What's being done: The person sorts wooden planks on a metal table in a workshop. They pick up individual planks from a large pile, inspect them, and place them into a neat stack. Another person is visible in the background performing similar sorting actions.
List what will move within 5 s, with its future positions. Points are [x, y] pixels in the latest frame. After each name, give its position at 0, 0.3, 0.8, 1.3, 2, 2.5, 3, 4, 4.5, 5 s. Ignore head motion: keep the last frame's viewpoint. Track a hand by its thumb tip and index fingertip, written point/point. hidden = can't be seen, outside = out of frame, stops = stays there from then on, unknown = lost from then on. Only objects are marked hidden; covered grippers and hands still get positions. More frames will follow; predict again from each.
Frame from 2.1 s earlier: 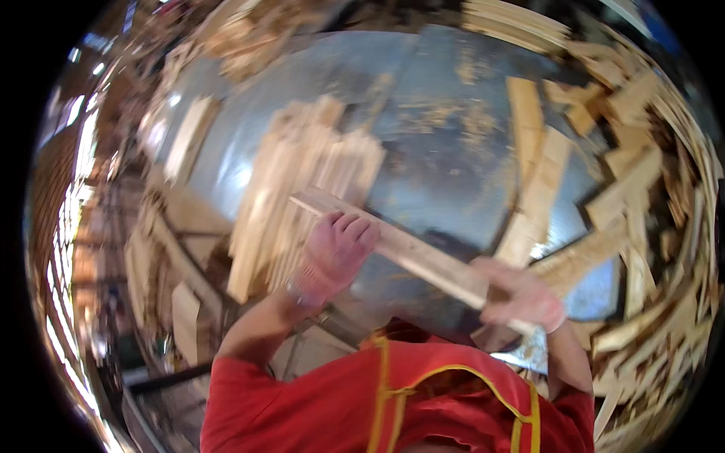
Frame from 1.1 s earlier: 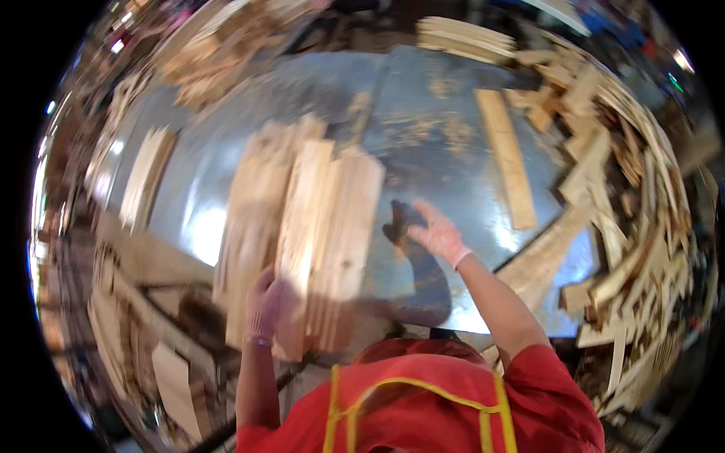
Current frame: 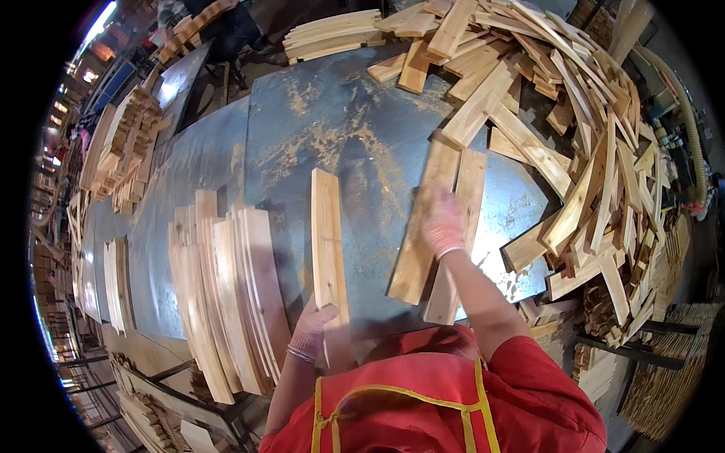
yellowish wooden plank: [328, 260] [280, 274] [272, 289] [272, 289] hidden hidden hidden hidden hidden hidden
tan wooden plank: [425, 221] [316, 237] [307, 232] [295, 256] [265, 265] [533, 289] [627, 173] hidden hidden hidden
tan wooden plank: [460, 236] [460, 236] [447, 243] [400, 255] [216, 309] [579, 315] hidden hidden hidden hidden
smooth tan wooden plank: hidden hidden hidden hidden hidden hidden [611, 189] [385, 242] [297, 282] [302, 290]
knotty wooden plank: hidden hidden hidden hidden hidden hidden hidden hidden [578, 192] [568, 203]
left hand: [335, 312]/[336, 284] [295, 334]/[275, 312] [328, 306]/[295, 284] [304, 317]/[313, 310] [303, 349]/[313, 339] [446, 276]/[436, 251] [598, 215]/[582, 200] [399, 291]/[384, 286] [313, 320]/[288, 296] [560, 209]/[539, 191]
right hand: [424, 209]/[433, 186] [338, 267]/[349, 231] [406, 233]/[426, 202] [411, 241]/[409, 216] [293, 323]/[284, 304] [557, 313]/[561, 297] [651, 312]/[653, 312] [398, 336]/[399, 316] [576, 297]/[571, 302] [608, 272]/[601, 265]

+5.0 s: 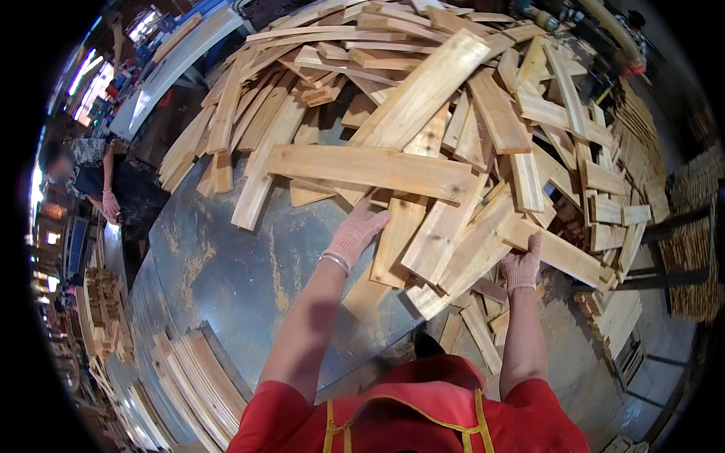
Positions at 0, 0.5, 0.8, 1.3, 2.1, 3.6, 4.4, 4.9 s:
knotty wooden plank: [410, 202] [332, 294] [243, 344] [217, 369] [225, 378] hidden hidden hidden
light wooden plank: [555, 251] [444, 276] [319, 271] [235, 363] [235, 378] hidden hidden hidden
long pale wooden plank: [467, 258] [467, 258] [467, 258] [467, 258] [270, 327] [237, 372] hidden hidden
tan wooden plank: [368, 172] [368, 172] [368, 172] [368, 172] [312, 168] [263, 293] [221, 363] [218, 369]
left hand: [394, 221]/[375, 207] [327, 349]/[320, 332] [273, 392]/[264, 384] [269, 406]/[248, 391] [291, 378]/[273, 368] [301, 352]/[269, 340] [274, 399]/[254, 393] [298, 329]/[268, 302]
right hand: [541, 233]/[530, 227] [417, 285]/[416, 281] [298, 289]/[303, 288] [255, 400]/[265, 399] [349, 216]/[320, 182] [295, 166]/[292, 147] [267, 389]/[264, 371] [500, 274]/[498, 284]

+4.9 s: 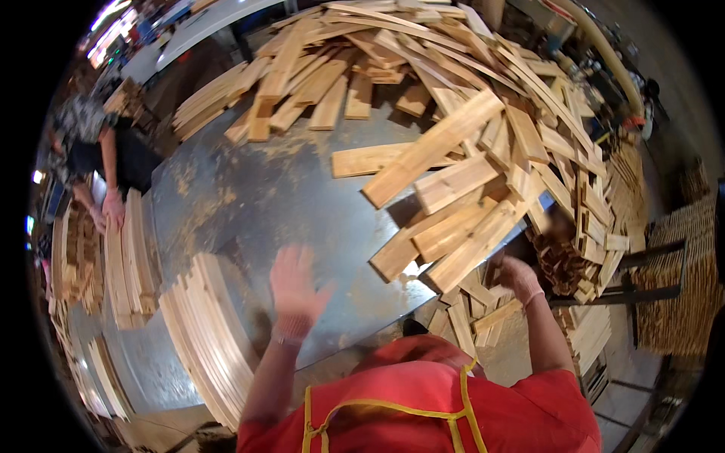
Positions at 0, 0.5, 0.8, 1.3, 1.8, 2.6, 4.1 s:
pale wooden plank: [455, 183] [462, 220] [389, 256] [247, 315] [255, 326] [255, 326] hidden
yellowish wooden plank: [481, 243] [473, 250] [411, 276] [273, 312] [300, 219] [188, 350] [204, 345]
left hand: [326, 284]/[303, 251] [448, 247]/[432, 229] [365, 327]/[345, 304] [291, 379]/[274, 370] [249, 377]/[229, 369] [200, 404]/[209, 404] [286, 361]/[260, 347]
right hand: [504, 260]/[502, 268] [481, 242]/[466, 236] [408, 303]/[391, 295] [278, 324]/[279, 311] [316, 237]/[313, 204] [275, 351]/[274, 329] [247, 333]/[258, 328]

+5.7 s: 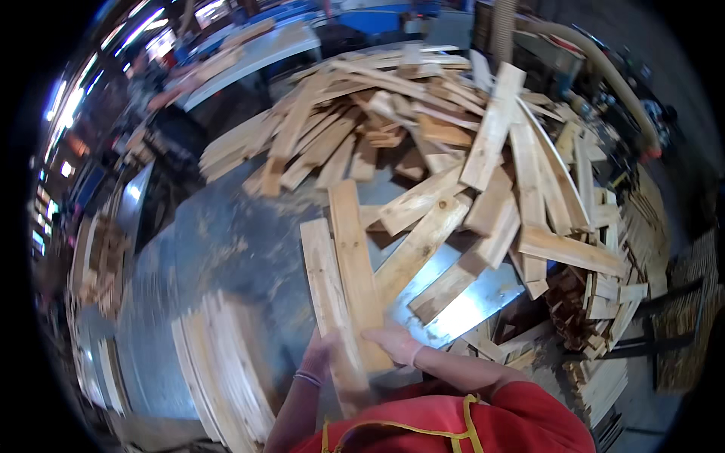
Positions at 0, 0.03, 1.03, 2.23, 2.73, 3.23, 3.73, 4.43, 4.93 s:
pale wooden plank: [331, 308] [325, 320] [246, 358] hidden hidden hidden hidden hidden hidden
tan wooden plank: [357, 272] [347, 283] [259, 350] hidden hidden hidden hidden hidden hidden
knotty yellowish wooden plank: [421, 249] [421, 249] [421, 249] [291, 341] [264, 347] [239, 345] hidden hidden hidden
light wooden plank: [572, 251] [572, 251] [572, 280] [317, 337] [209, 376] [171, 372] [179, 361] [203, 371] hidden
light wooden plank: hidden hidden hidden hidden hidden hidden hidden [409, 158] [242, 337]
long pale wooden plank: hidden hidden hidden hidden hidden hidden [413, 155] [435, 151] [413, 154]
left hand: [338, 331]/[337, 320] [331, 336]/[330, 325] [288, 376]/[267, 357] [303, 378]/[304, 373] [290, 401]/[279, 396] [260, 401]/[251, 388] [227, 396]/[210, 380] [387, 342]/[383, 306] [279, 365]/[265, 349]
right hand: [363, 331]/[365, 321] [356, 338]/[360, 329] [541, 266]/[552, 264] [365, 343]/[368, 336] [290, 368]/[296, 354] [246, 380]/[256, 378] [272, 318]/[274, 294] [440, 249]/[458, 203] [427, 233]/[439, 219]

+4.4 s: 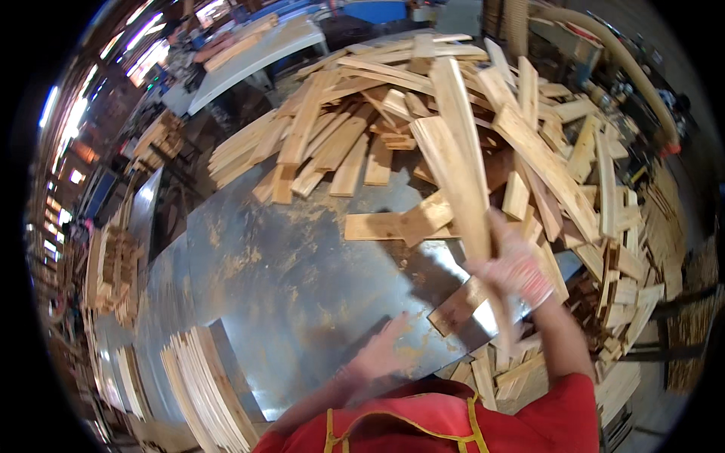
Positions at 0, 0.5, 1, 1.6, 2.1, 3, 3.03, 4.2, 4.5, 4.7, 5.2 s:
light wooden plank: [455, 198] [263, 349] [211, 384] [213, 373] [213, 373] hidden hidden hidden hidden hidden hidden
long pale wooden plank: [470, 164] [443, 160] [282, 115] hidden hidden hidden hidden hidden hidden hidden hidden
long tan wooden plank: hidden hidden hidden [440, 209] [409, 252] [215, 390] [221, 391] hidden hidden hidden hidden
light wooden plank: [546, 170] [546, 170] [546, 170] [522, 189] [477, 263] [220, 389] [226, 387] hidden hidden hidden hidden
pale wooden plank: hidden hidden hidden hidden hidden hidden hidden [383, 306] [266, 356] [230, 384] [227, 381]
pair of light wooden planks: hidden hidden hidden hidden hidden hidden hidden [434, 271] [356, 329] [297, 341] [245, 352]
left hand: [411, 356]/[408, 318] [299, 371]/[285, 353] [263, 393]/[246, 376] [373, 286]/[354, 244] [374, 324]/[353, 283] [254, 422]/[246, 418] [258, 422]/[246, 416] [374, 310]/[377, 298] [274, 367]/[273, 362] [243, 393]/[230, 381] [290, 382]/[272, 365]
right hand: [471, 267]/[490, 215] [455, 242]/[467, 227] [316, 163]/[329, 143] [544, 285]/[561, 242] [480, 321]/[485, 268] [251, 383]/[254, 375] [260, 372]/[264, 358] [402, 307]/[401, 298] [328, 377]/[330, 377] [299, 403]/[307, 395] [479, 221]/[484, 217]

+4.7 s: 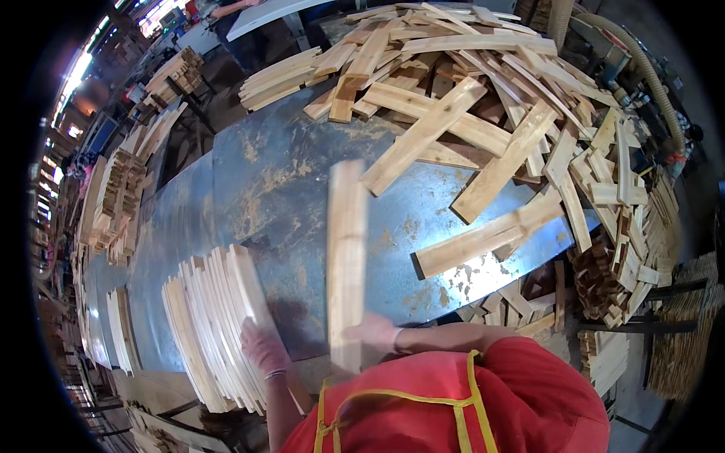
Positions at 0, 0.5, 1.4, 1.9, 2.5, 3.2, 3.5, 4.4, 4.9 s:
pair of light wooden planks: [346, 263] [282, 276] [259, 296] hidden hidden hidden hidden hidden hidden
tan wooden plank: [421, 136] [421, 136] [421, 136] [316, 200] [361, 164] [286, 288] [288, 281] hidden hidden
long pale wooden plank: hidden [516, 128] [267, 284] [257, 277] [251, 264] [251, 264] hidden hidden hidden
yellowish wooden plank: [504, 161] [504, 161] [317, 339] [269, 299] [272, 305] hidden hidden hidden hidden
light wooden plank: [436, 117] [436, 117] [436, 117] [436, 117] [355, 183] hidden hidden hidden hidden
light wooden plank: hidden hidden hidden hidden hidden [595, 182] [602, 179] [443, 204] [298, 308]
left hand: [268, 330]/[253, 317] [332, 311]/[312, 292] [278, 333]/[256, 317] [309, 348]/[292, 331] [293, 356]/[271, 345] [303, 334]/[278, 314] [296, 312]/[276, 303] [426, 246]/[419, 237] [292, 295]/[272, 279]
right hand: [343, 335]/[347, 328] [527, 162]/[528, 162] [371, 332]/[369, 334] [312, 228]/[296, 214] [364, 181]/[336, 160] [311, 294]/[311, 295] [572, 145]/[562, 152] [438, 274]/[425, 259] [557, 196]/[560, 190]

